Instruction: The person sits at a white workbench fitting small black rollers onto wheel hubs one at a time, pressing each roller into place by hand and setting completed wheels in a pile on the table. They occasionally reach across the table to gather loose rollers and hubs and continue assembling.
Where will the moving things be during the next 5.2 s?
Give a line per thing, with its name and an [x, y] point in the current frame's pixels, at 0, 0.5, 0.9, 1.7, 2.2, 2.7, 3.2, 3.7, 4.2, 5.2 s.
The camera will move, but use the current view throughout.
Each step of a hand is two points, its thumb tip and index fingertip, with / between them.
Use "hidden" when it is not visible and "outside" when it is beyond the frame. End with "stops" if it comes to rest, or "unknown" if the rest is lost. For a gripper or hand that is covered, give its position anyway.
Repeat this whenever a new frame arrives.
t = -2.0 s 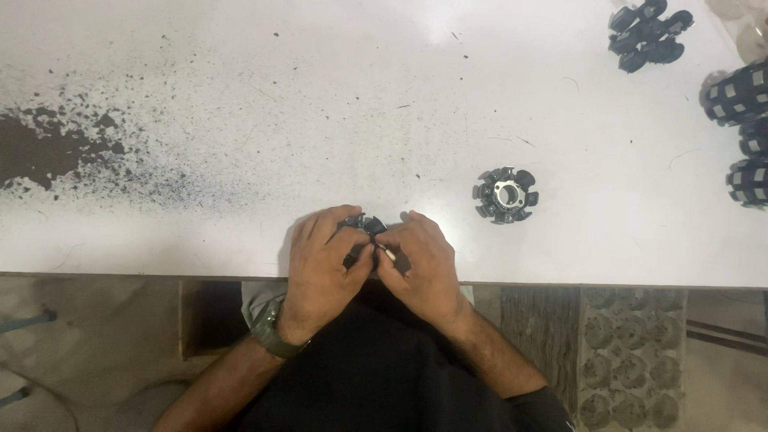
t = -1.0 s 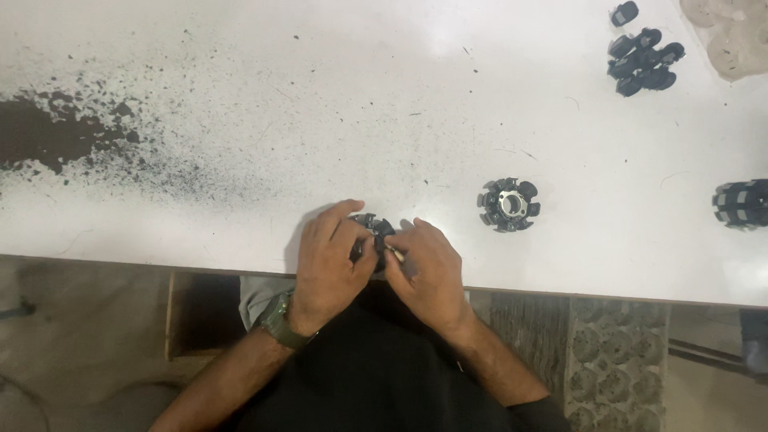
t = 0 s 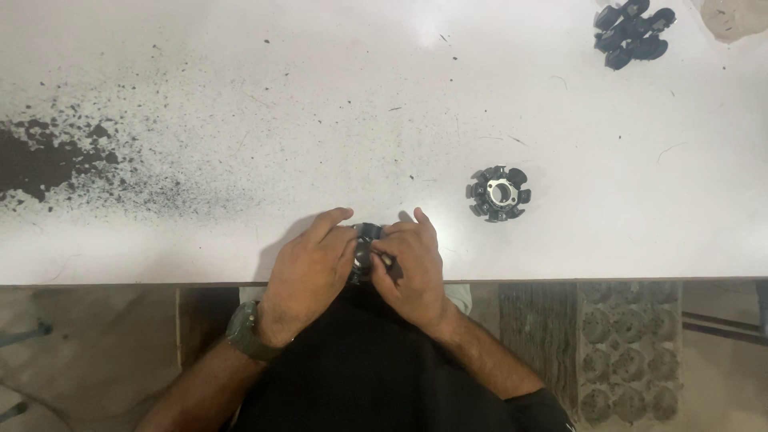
black wheel hub with metal center: [364, 252] [366, 253] [367, 252] [473, 222] [481, 213] stops
black wheel hub with metal center: hidden hidden hidden outside outside [307, 168] [346, 249] [340, 242] stops
small blade with taped handle: [386, 259] [388, 262] [384, 266] [495, 228] [505, 221] [513, 220] [454, 238] [385, 246] [377, 251] [369, 250]
left hand: [354, 243]/[353, 234] [356, 249]/[351, 240] [349, 251]/[346, 240] [167, 196]/[71, 162] [275, 189]/[201, 89] [305, 196]/[335, 132] [380, 266]/[343, 201] [325, 250]/[316, 243] [346, 247]/[341, 226] [345, 240]/[339, 237]
right hand: [374, 256]/[377, 246] [377, 258]/[379, 249] [373, 261]/[376, 252] [484, 223]/[494, 215] [495, 215]/[505, 206] [502, 213]/[512, 207] [453, 241]/[460, 235] [374, 246]/[376, 235] [368, 250]/[372, 236] [360, 251]/[362, 239]

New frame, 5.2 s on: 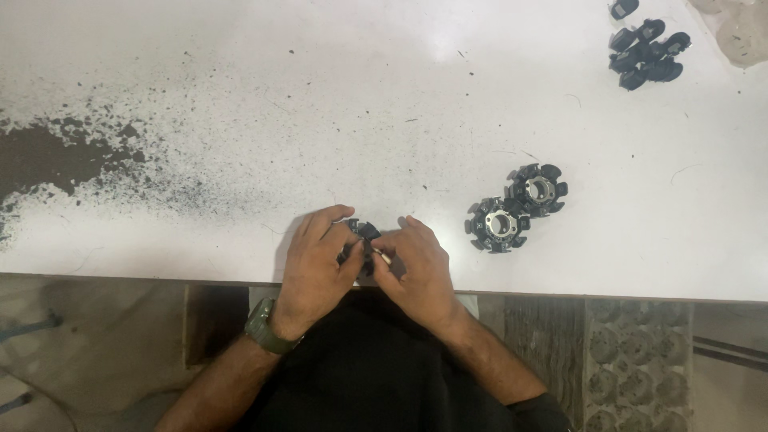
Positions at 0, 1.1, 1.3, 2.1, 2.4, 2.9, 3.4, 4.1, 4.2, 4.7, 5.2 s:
black wheel hub with metal center: [356, 248] [346, 266] [348, 263] [352, 255] [353, 252] [358, 258] [355, 261] [360, 262] [364, 261] [535, 218] [582, 188]
small blade with taped handle: [383, 256] [390, 258] [390, 256] [391, 253] [391, 250] [383, 265] [379, 268] [440, 248] [511, 239] [623, 238] [641, 249]
left hand: [359, 246]/[354, 242] [343, 254]/[333, 240] [347, 245]/[342, 232] [347, 244]/[347, 228] [342, 252]/[345, 239] [345, 248]/[347, 234] [337, 254]/[338, 244] [338, 240]/[302, 198] [381, 276]/[358, 213] [545, 260]/[568, 205] [585, 222]/[620, 173]
right hand: [374, 256]/[377, 245] [378, 253]/[383, 244] [378, 251]/[380, 246] [379, 249]/[383, 241] [379, 249]/[384, 239] [370, 264]/[373, 252] [369, 266]/[369, 257] [439, 254]/[452, 243] [511, 245]/[529, 240] [622, 243]/[641, 239] [641, 256]/[655, 251]

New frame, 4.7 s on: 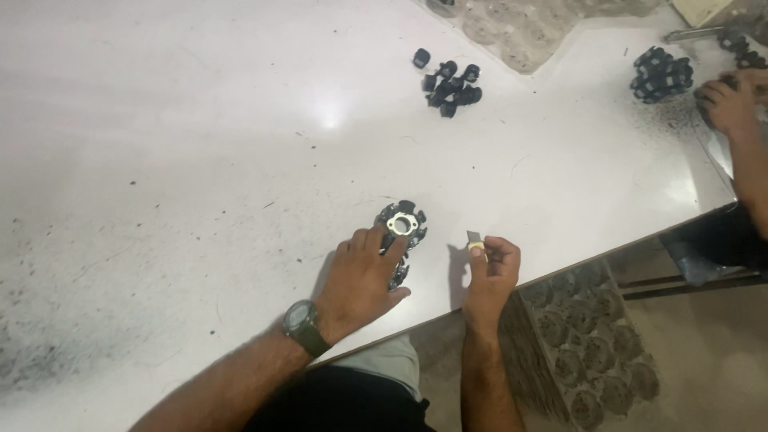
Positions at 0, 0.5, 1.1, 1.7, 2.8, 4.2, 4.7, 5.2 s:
black wheel hub with metal center: [383, 260] [417, 218] [508, 159] stops
small blade with taped handle: [475, 244] [491, 248] [499, 249] [437, 232] [290, 303] [286, 317] [294, 341] [295, 366]
small black roller: hidden hidden hidden outside [251, 346] [272, 340] [267, 341] [266, 343]
left hand: [407, 293]/[404, 239] [430, 246]/[436, 198] [466, 210]/[462, 157] outside [266, 350]/[245, 321] [264, 361]/[269, 337] [265, 364]/[256, 353] [264, 362]/[256, 357]
right hand: [476, 249]/[488, 240] [493, 254]/[503, 246] [500, 254]/[512, 247] [442, 240]/[450, 231] [303, 338]/[289, 317] [277, 356]/[282, 326] [289, 359]/[286, 348] [285, 363]/[281, 353]

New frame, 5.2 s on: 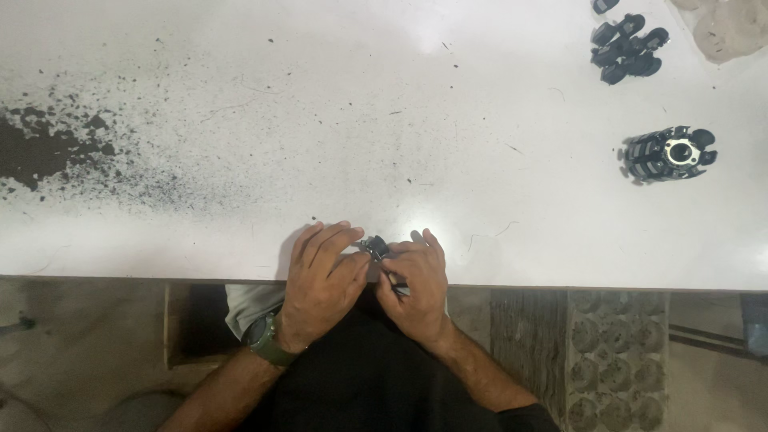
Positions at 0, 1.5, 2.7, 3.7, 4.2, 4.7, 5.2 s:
small blade with taped handle: [394, 278] [388, 277] [397, 229] [395, 231] [406, 253] [396, 282] [395, 279]
right hand: [381, 272]/[387, 262] [375, 271]/[378, 265] [375, 262]/[389, 238] [378, 269]/[386, 244] [397, 266]/[402, 255] [385, 275]/[392, 266] [385, 272]/[389, 263]

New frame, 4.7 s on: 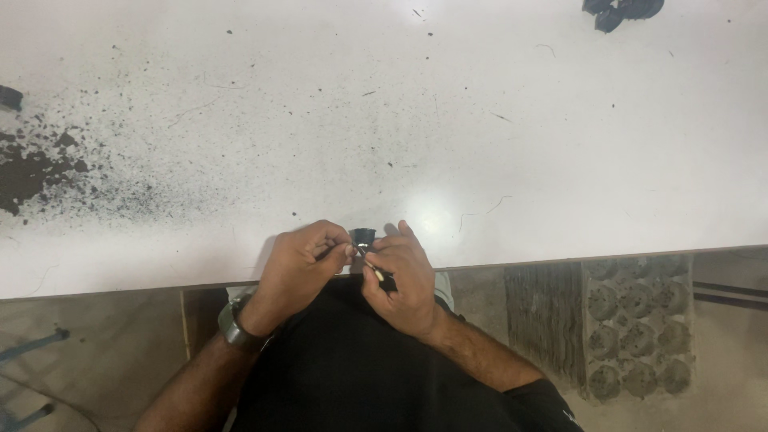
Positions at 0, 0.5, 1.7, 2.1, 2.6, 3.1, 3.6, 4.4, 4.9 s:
small blade with taped handle: [378, 274] [377, 270] [393, 218] [379, 224] [389, 227] [377, 270] [374, 272] [372, 285] [370, 277]
small black roller: [362, 238] [363, 238] [566, 80] stops
small black roller: [8, 98] [8, 98] [342, 246] [350, 241] [356, 240] [354, 243] [351, 243] [347, 244] [344, 246]
right hand: [367, 267]/[371, 257] [367, 264]/[368, 255] [387, 260]/[385, 233] [364, 259]/[374, 232] [372, 256]/[375, 237] [369, 266]/[370, 257] [364, 266]/[365, 257] [362, 274]/[360, 270] [359, 265]/[354, 258]

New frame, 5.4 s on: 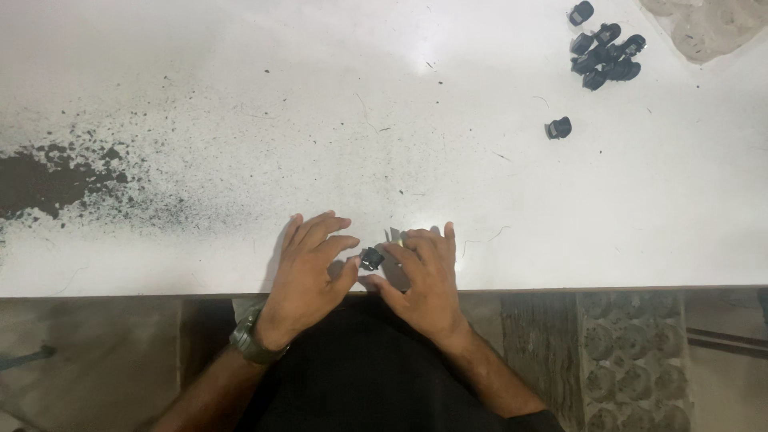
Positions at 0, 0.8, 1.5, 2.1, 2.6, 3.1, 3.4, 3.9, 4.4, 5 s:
small blade with taped handle: [397, 239] [393, 240] [387, 241] [387, 289] [388, 284] [498, 219] [487, 217] [476, 222] [403, 240] [393, 241]
small black roller: [371, 258] [375, 256] [369, 261] [371, 255] [375, 256] [555, 148] stops
small black roller: hidden hidden hidden hidden hidden outside outside [228, 248] [370, 256] [377, 256]
left hand: [353, 262]/[353, 243] [363, 266]/[364, 260] [358, 265]/[357, 265] [359, 265]/[358, 262] [364, 263]/[365, 260] outside outside [243, 250]/[229, 217] [370, 273]/[377, 238] [364, 272]/[371, 258]
right hand: [379, 276]/[386, 249] [377, 274]/[386, 250] [377, 279]/[379, 253] [376, 280]/[382, 270] [378, 279]/[380, 270] [499, 227]/[511, 220] [490, 222]/[499, 211] [480, 236]/[476, 229] [396, 273]/[398, 251] [377, 272]/[388, 249]

